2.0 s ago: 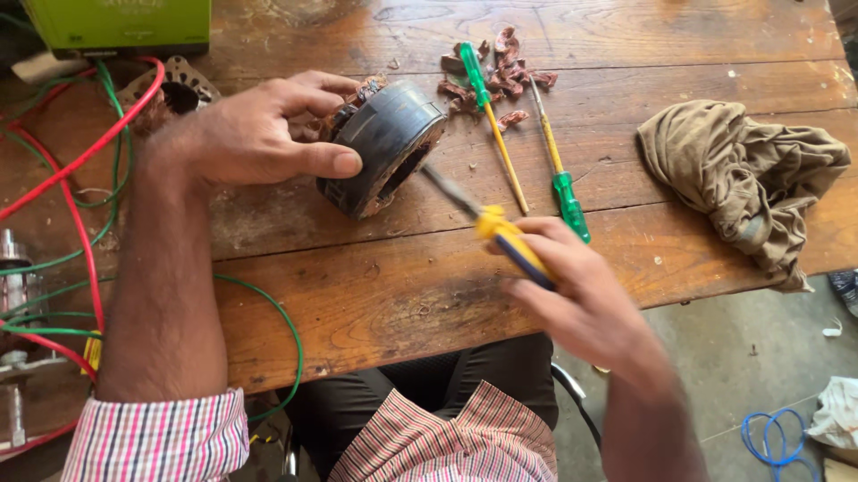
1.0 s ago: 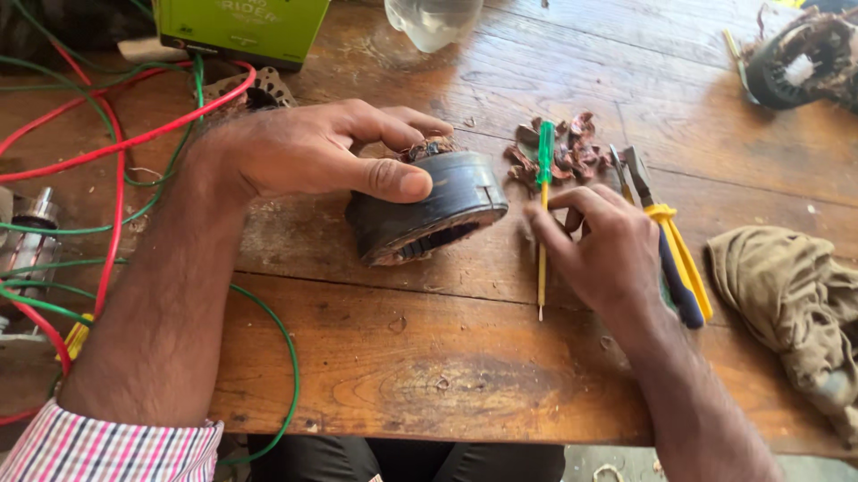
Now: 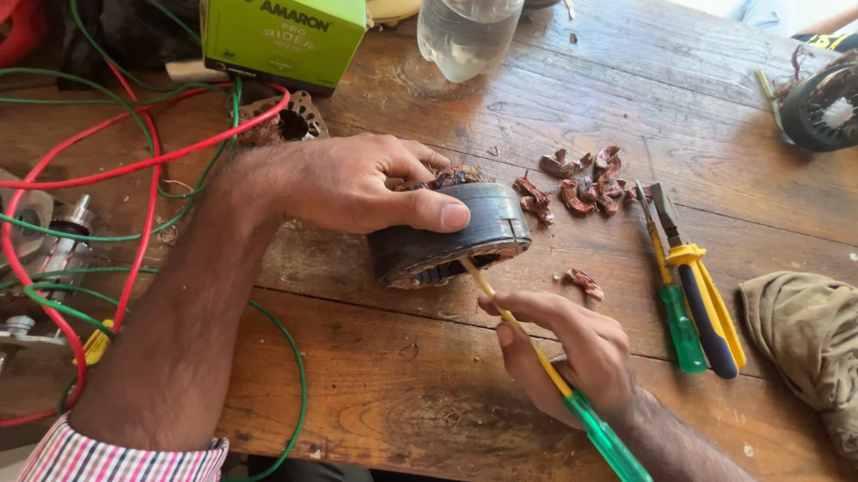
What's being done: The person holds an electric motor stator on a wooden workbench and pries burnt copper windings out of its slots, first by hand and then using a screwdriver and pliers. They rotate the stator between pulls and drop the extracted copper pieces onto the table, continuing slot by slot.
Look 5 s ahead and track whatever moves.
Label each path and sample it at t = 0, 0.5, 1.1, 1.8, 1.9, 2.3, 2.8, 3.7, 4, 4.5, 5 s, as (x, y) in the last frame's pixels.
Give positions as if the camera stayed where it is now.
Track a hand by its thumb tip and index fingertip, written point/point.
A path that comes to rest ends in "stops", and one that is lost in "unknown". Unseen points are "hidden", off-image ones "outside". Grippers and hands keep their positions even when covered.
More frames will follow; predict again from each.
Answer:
green-handled screwdriver with yellow shaft: (552, 375) (539, 361) (527, 368) (539, 367) (548, 378) (539, 361) (545, 374) (538, 361) (565, 326) (530, 365) (546, 354)
left hand: (456, 216)/(430, 224) (461, 212)/(436, 222) (465, 213)/(436, 221) (460, 210)/(455, 198) (459, 212)/(450, 201) (470, 210)/(463, 220) (480, 205)/(467, 186) (478, 208)/(444, 216) (478, 206)/(447, 218) (475, 202)/(449, 219) (451, 202)/(443, 216)
right hand: (507, 324)/(508, 297) (492, 317)/(482, 291) (485, 311)/(474, 283) (501, 305)/(492, 291) (506, 312)/(497, 301) (495, 300)/(486, 278) (509, 305)/(496, 287) (494, 320)/(485, 304) (521, 297)/(504, 285) (493, 336)/(480, 308) (512, 327)/(479, 294)

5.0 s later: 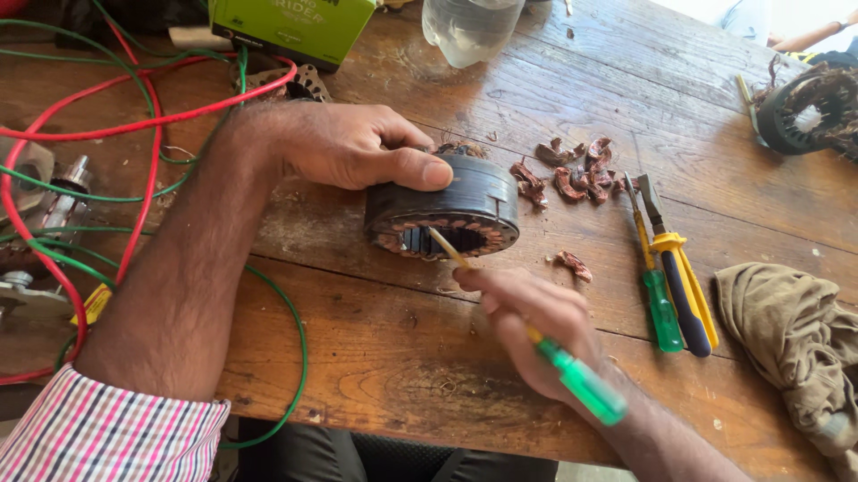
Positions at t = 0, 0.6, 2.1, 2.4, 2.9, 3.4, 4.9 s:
dark round motor stator with copper windings: (442, 205) (437, 204) (439, 205) (440, 203) (441, 203) (437, 205) (407, 207)
green-handled screwdriver with yellow shaft: (527, 328) (549, 285) (549, 320) (536, 329) (537, 324) (534, 325) (536, 348)
left hand: (442, 178)/(433, 197) (433, 184)/(423, 195) (443, 179)/(419, 199) (443, 180)/(422, 200) (449, 187)/(428, 193) (443, 186)/(432, 202) (405, 185)/(390, 196)
right hand: (496, 305)/(465, 272) (521, 263)/(480, 274) (510, 281)/(492, 272) (501, 293)/(486, 286) (503, 290)/(485, 288) (500, 293)/(484, 286) (510, 320)/(506, 304)

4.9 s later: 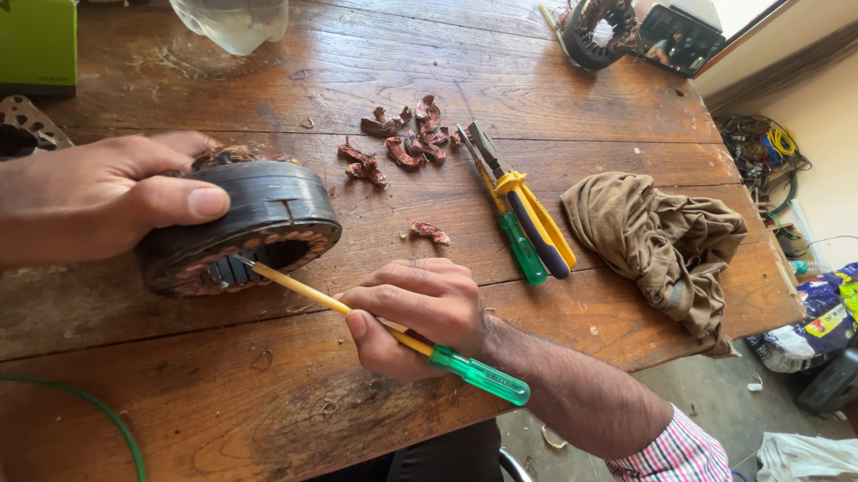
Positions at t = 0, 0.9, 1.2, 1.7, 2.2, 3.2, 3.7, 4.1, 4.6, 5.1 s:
green-handled screwdriver with yellow shaft: (389, 331) (381, 311) (388, 322) (379, 325) (384, 322) stops
left hand: (219, 202)/(219, 217) (238, 194)/(257, 189) (231, 193)/(249, 194) (233, 193)/(247, 183) (231, 181)/(261, 178) (238, 166)/(236, 189) (242, 163)/(257, 166) (238, 166)/(258, 174) (195, 139)/(215, 140) (203, 135)/(225, 79)
right hand: (356, 312)/(345, 299) (328, 276)/(330, 253) (343, 295)/(336, 276) (340, 305)/(338, 291) (345, 304)/(340, 285) (344, 302)/(343, 288) (344, 302)/(343, 289) (346, 305)/(344, 288) (348, 300)/(345, 281) (345, 292)/(342, 276)

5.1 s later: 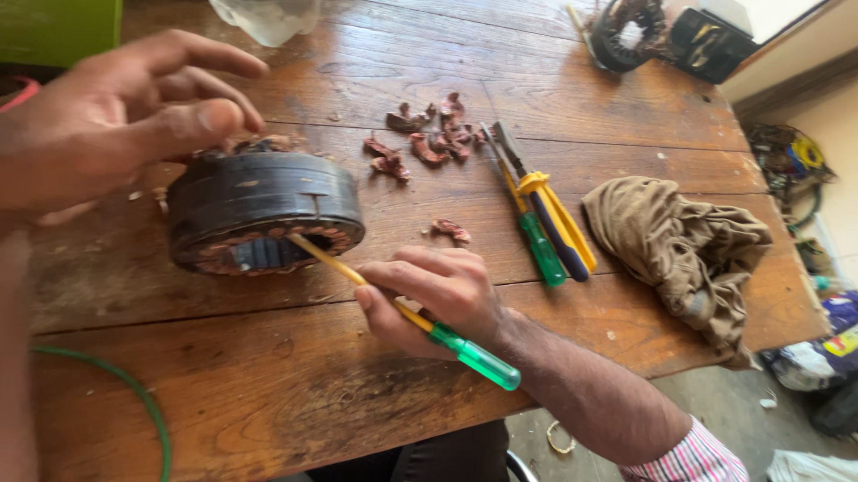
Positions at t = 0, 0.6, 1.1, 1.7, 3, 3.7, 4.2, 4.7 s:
green-handled screwdriver with yellow shaft: (406, 313) (384, 304) (397, 311) (394, 315) (386, 312) stops
left hand: (235, 126)/(256, 71) (255, 141)/(277, 72) (252, 143)/(282, 86) (236, 143)/(266, 78) (241, 114)/(271, 107) (248, 129)/(269, 106) (267, 118)/(268, 100) (221, 70)/(220, 46)
right hand: (365, 287)/(364, 272) (338, 285)/(332, 263) (343, 262)/(345, 251) (350, 284)/(358, 279) (347, 287)/(355, 289) stops

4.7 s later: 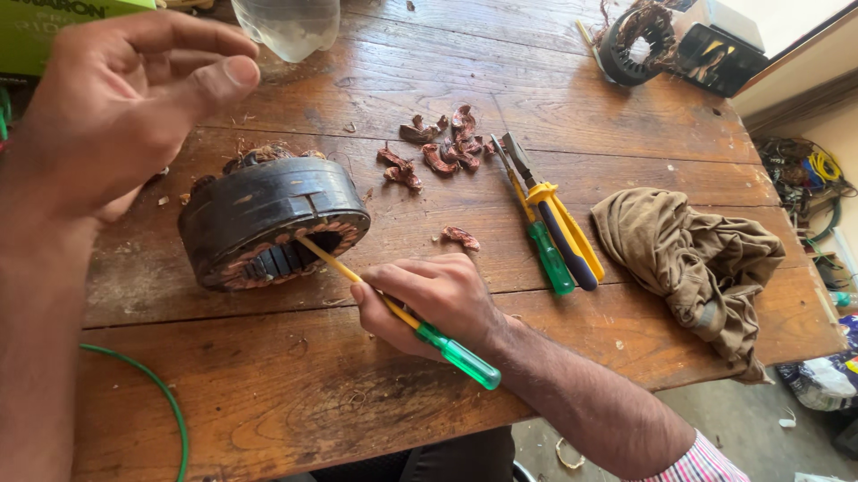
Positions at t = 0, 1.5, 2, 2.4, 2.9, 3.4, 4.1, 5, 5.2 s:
dark round motor stator with copper windings: (273, 218) (293, 211) (298, 205) (309, 196) (304, 205) (339, 212) (419, 247) (364, 201) (363, 197)
green-handled screwdriver with yellow shaft: (398, 312) (439, 302) (447, 303) (450, 295) (574, 240) (447, 181) (339, 171) stops
left hand: (247, 84)/(247, 62) (271, 188)/(290, 137) (289, 186)/(300, 154) (295, 184)/(301, 150) (285, 178)/(298, 136) (298, 166)/(304, 145) (386, 270)/(411, 205) (368, 202)/(375, 193) (368, 177)/(370, 174)
right hand: (363, 289)/(365, 290) (385, 269)/(387, 261) (390, 276)/(389, 267) (395, 270)/(391, 263) (543, 191)/(527, 178) (446, 195)/(449, 151) (478, 170)/(443, 157) (396, 152)/(376, 119) (404, 146)/(375, 109)

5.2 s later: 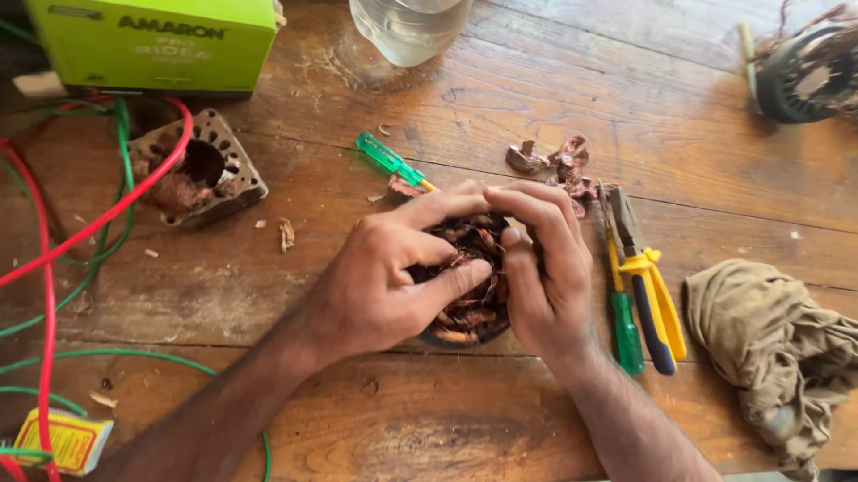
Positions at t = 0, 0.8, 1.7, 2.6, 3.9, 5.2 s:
dark round motor stator with copper windings: (463, 278) (470, 281) (475, 321) (459, 312) (459, 319) (462, 313)
green-handled screwdriver with bare metal tip: (618, 281) (618, 281) (613, 306) (527, 408) hidden (489, 368)
left hand: (477, 278)/(477, 267) (474, 284)/(478, 268) (489, 310)/(452, 304) (462, 268)/(439, 272) (470, 280)/(465, 246) (505, 217)/(462, 256)
right hand: (516, 233)/(496, 193) (524, 228)/(508, 185) (648, 385)/(653, 349) outside (436, 438)/(515, 386) (486, 421)/(470, 426)

